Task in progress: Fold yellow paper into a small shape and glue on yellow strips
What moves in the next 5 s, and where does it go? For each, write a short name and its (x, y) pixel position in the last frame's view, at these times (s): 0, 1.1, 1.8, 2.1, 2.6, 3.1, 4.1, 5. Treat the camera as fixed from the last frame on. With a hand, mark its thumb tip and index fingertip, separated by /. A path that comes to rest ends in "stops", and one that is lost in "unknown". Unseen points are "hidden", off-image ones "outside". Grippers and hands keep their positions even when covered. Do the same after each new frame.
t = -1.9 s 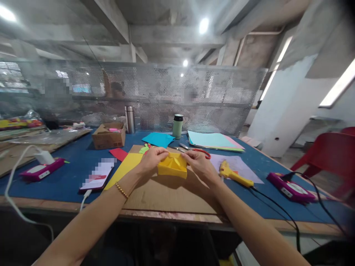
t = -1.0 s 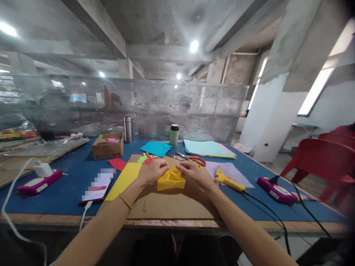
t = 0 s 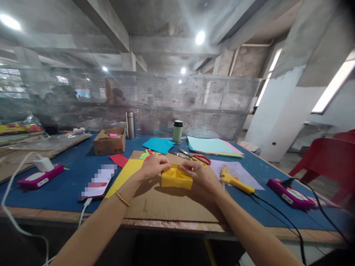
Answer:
folded yellow paper: (176, 177) (175, 179) (178, 179) (180, 171) (180, 171) (170, 154) (174, 155) (175, 160)
left hand: (170, 166)/(168, 170) (173, 167)/(171, 171) (173, 166)/(173, 172) (175, 161)/(174, 150) (179, 170)/(179, 168) (169, 154)/(167, 153) (172, 157)/(171, 153) (175, 161)/(175, 156)
right hand: (179, 167)/(182, 175) (177, 167)/(181, 175) (176, 168)/(181, 175) (183, 162)/(184, 167) (183, 162)/(184, 167) (183, 157)/(181, 168) (185, 157)/(184, 157) (186, 162)/(186, 158)

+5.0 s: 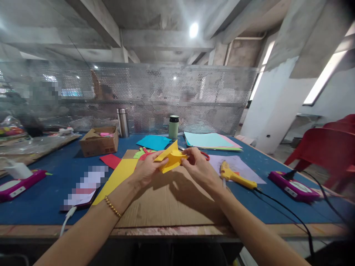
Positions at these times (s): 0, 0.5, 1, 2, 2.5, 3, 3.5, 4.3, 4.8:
folded yellow paper: (171, 157) (169, 159) (166, 162) (165, 163) (164, 163) (166, 164) (166, 167) (163, 162) (162, 162)
left hand: (171, 159)/(172, 153) (167, 159)/(169, 155) (163, 161)/(165, 157) (164, 160)/(166, 156) (164, 160)/(165, 155) (165, 161)/(166, 157) (166, 165)/(167, 159) (161, 159)/(163, 154) (161, 159)/(163, 154)
right hand: (183, 159)/(183, 155) (185, 155)/(183, 156) (184, 165)/(178, 166) (183, 170)/(182, 174) (184, 172)/(181, 174) (185, 171)/(184, 175) (179, 169)/(185, 174) (181, 174)/(181, 179) (179, 173)/(180, 181)

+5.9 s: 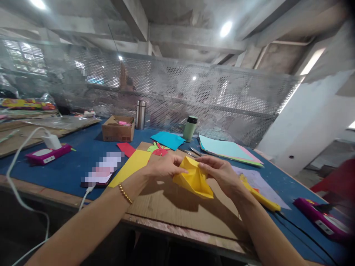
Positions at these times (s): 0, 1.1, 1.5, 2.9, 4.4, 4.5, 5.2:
folded yellow paper: (193, 177) (205, 162) (205, 163) (202, 172) (192, 153) (192, 154) (190, 155)
left hand: (191, 174)/(190, 173) (199, 168)/(196, 159) (194, 156)/(194, 158) (178, 170)/(189, 169) (190, 159)/(186, 155) (190, 159)/(187, 155) (187, 164)/(186, 162)
right hand: (199, 163)/(195, 162) (218, 154)/(217, 153) (218, 155)/(217, 154) (211, 160)/(208, 160) (203, 161)/(197, 161) (202, 162)/(196, 162) (199, 164)/(194, 162)

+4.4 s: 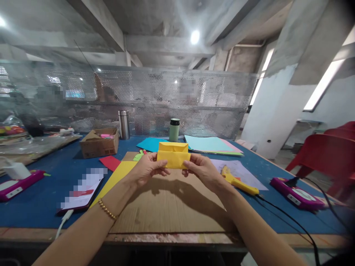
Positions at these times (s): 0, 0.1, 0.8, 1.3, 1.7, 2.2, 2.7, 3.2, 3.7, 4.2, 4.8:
folded yellow paper: (173, 155) (174, 156) (172, 157) (175, 156) (175, 158) (176, 158) (176, 156) (178, 157) (177, 155) (186, 174) (183, 178)
left hand: (171, 161)/(169, 158) (171, 161)/(169, 158) (171, 167)/(170, 164) (173, 166)/(177, 161) (171, 166)/(178, 160) (172, 167)/(179, 160) (174, 165)/(178, 163) (175, 159)/(177, 163) (169, 156)/(171, 156) (176, 166)/(180, 172) (174, 163)/(179, 176)
right hand: (184, 161)/(179, 162) (183, 162)/(179, 163) (181, 165)/(175, 163) (177, 165)/(179, 170) (172, 163)/(171, 171) (171, 163)/(173, 173) (177, 160)/(177, 166) (179, 161)/(180, 160) (192, 153)/(193, 146) (184, 166)/(182, 154) (182, 170)/(179, 159)

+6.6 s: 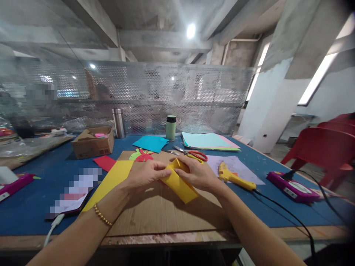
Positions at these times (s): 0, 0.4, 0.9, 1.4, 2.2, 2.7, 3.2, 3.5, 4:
folded yellow paper: (179, 183) (179, 184) (170, 153) (170, 157) (169, 160) (169, 163) stops
left hand: (173, 171)/(174, 175) (171, 173)/(171, 176) (163, 153)/(162, 152) (166, 158)/(164, 156) (169, 159)/(168, 154) (169, 161)/(168, 156) (165, 163)/(166, 156) (160, 164)/(164, 156) (160, 163)/(163, 155)
right hand: (177, 169)/(172, 164) (177, 170)/(169, 163) (178, 160)/(175, 155) (178, 159)/(179, 164) (177, 159)/(175, 160) (176, 160)/(175, 162) (176, 161)/(176, 157) (178, 163)/(176, 157) (176, 159)/(171, 154)

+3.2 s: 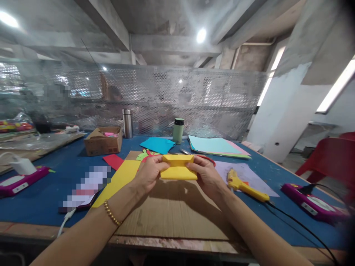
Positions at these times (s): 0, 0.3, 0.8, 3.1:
folded yellow paper: (178, 167) (178, 169) (176, 168) (175, 177)
left hand: (174, 166)/(175, 159) (169, 167)/(172, 159) (169, 166)/(172, 158) (174, 167)/(174, 172)
right hand: (185, 165)/(185, 161) (187, 167)/(184, 161) (185, 163)/(180, 158) (180, 169)/(181, 173)

